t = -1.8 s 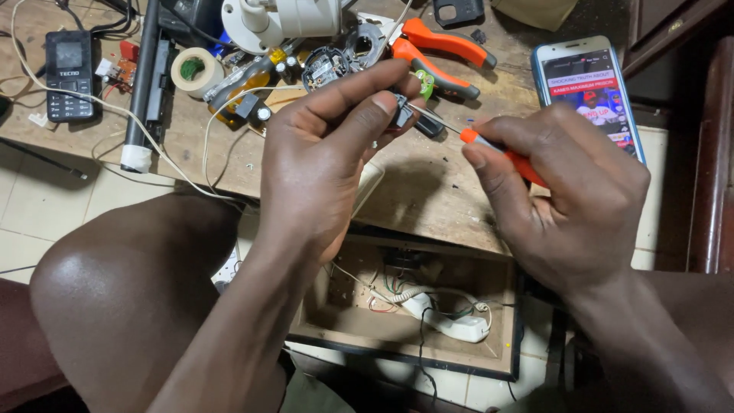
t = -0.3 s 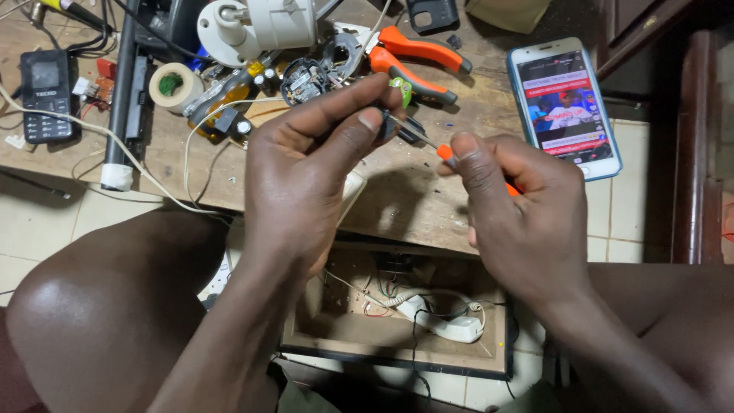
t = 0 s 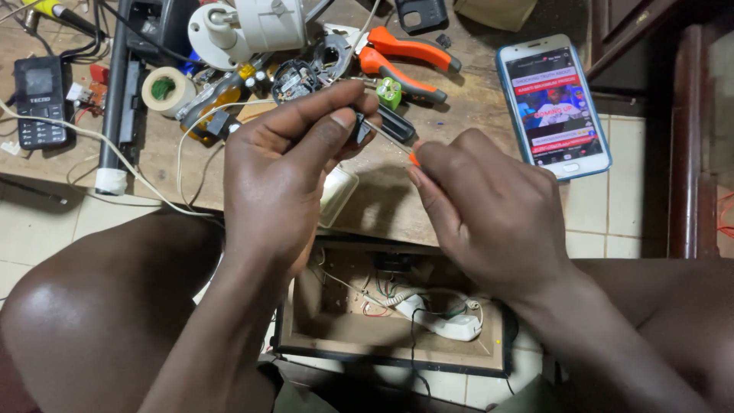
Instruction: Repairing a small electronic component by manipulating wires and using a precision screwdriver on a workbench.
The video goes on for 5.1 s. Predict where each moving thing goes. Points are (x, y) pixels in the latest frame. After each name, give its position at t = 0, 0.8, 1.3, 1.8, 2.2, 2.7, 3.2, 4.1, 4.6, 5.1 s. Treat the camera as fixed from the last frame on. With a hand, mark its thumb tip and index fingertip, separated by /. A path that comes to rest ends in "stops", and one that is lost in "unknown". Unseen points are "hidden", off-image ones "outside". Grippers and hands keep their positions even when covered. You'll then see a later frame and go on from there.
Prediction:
orange and grey precision screwdriver: (414, 159) (423, 174) (407, 155) (413, 164) (411, 153) (452, 155) (473, 147) (464, 152) (458, 155) (464, 149)
small black lens module: (359, 127) (366, 135) (372, 138) (374, 140) (360, 131) (394, 129) (411, 138) (409, 140) (411, 140) (419, 129)
left hand: (350, 116)/(358, 83) (360, 122)/(370, 96) (366, 125)/(376, 99) (371, 127)/(380, 100) (349, 115)/(362, 94) (384, 136)/(386, 99) (412, 145)/(412, 112) (422, 155)/(417, 110) (421, 155)/(416, 107) (410, 151)/(400, 108)
right hand: (414, 170)/(419, 155) (428, 164)/(421, 185) (410, 160)/(412, 162) (422, 162)/(414, 163) (418, 159)/(413, 157) (408, 167)/(412, 157) (432, 155)/(439, 166) (421, 157)/(429, 148) (420, 154)/(433, 150) (432, 151)/(443, 146)

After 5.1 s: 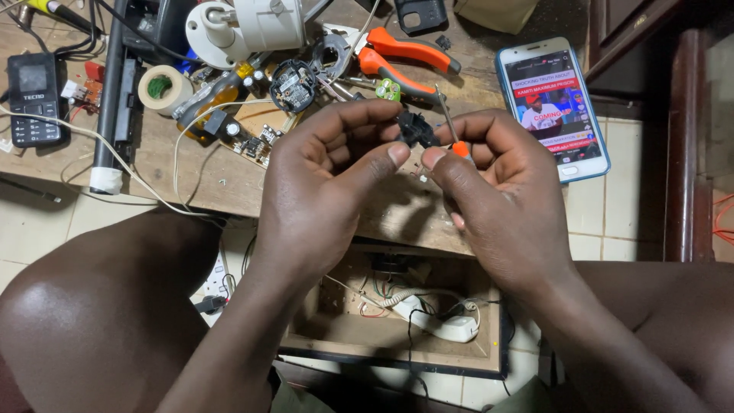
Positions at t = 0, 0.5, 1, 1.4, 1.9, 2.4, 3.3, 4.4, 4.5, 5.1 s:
orange and grey precision screwdriver: (460, 150) (462, 145) (458, 147) (457, 144) (460, 145) (466, 143) (475, 141) (447, 146) (442, 149) (441, 155)
small black lens module: (415, 130) (406, 137) (415, 147) (420, 149) (423, 153) (438, 144) (447, 148) hidden hidden hidden
round black camera housing with circuit board: (294, 86) (294, 86) (294, 86) (294, 86) (294, 86) (294, 86) (293, 85) (354, 103) (359, 105) (373, 125)
left hand: (407, 152)/(397, 109) (402, 154)/(400, 115) (399, 148)/(413, 130) (403, 160)/(414, 135) (394, 163)/(413, 145) (293, 124)/(298, 96) (313, 105)/(272, 38) (370, 136)/(352, 60) (373, 137)/(357, 61) (410, 150)/(375, 74)
right hand: (429, 152)/(440, 147) (417, 160)/(432, 121) (420, 159)/(426, 126) (424, 158)/(423, 133) (425, 160)/(424, 138) (440, 150)/(447, 127) (466, 150)/(461, 123) (428, 150)/(412, 143) (425, 151)/(410, 114) (422, 156)/(406, 119)

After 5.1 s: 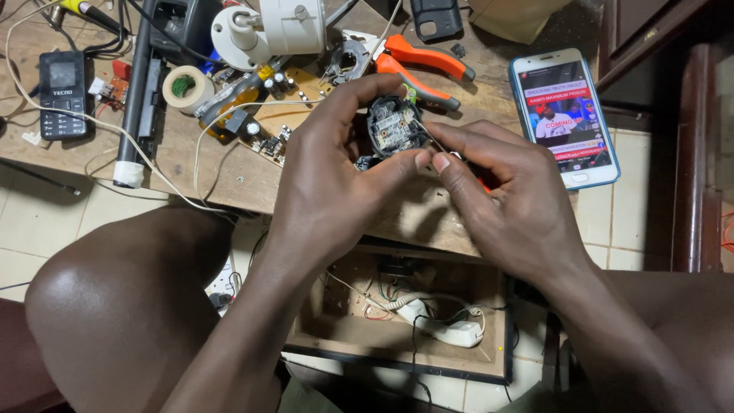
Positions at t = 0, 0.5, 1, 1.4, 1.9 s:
orange and grey precision screwdriver: (456, 158) (445, 169) (449, 171) (455, 172) (459, 172)
round black camera housing with circuit board: (393, 127) (382, 144) (388, 145) (392, 148) (397, 147)
left hand: (427, 153)/(397, 79) (387, 130)/(390, 103) (391, 134)/(393, 111) (396, 131)/(403, 115) (398, 132)/(409, 113)
right hand: (438, 159)/(424, 123) (425, 174)/(415, 133) (429, 174)/(418, 140) (431, 169)/(422, 138) (437, 172)/(423, 138)

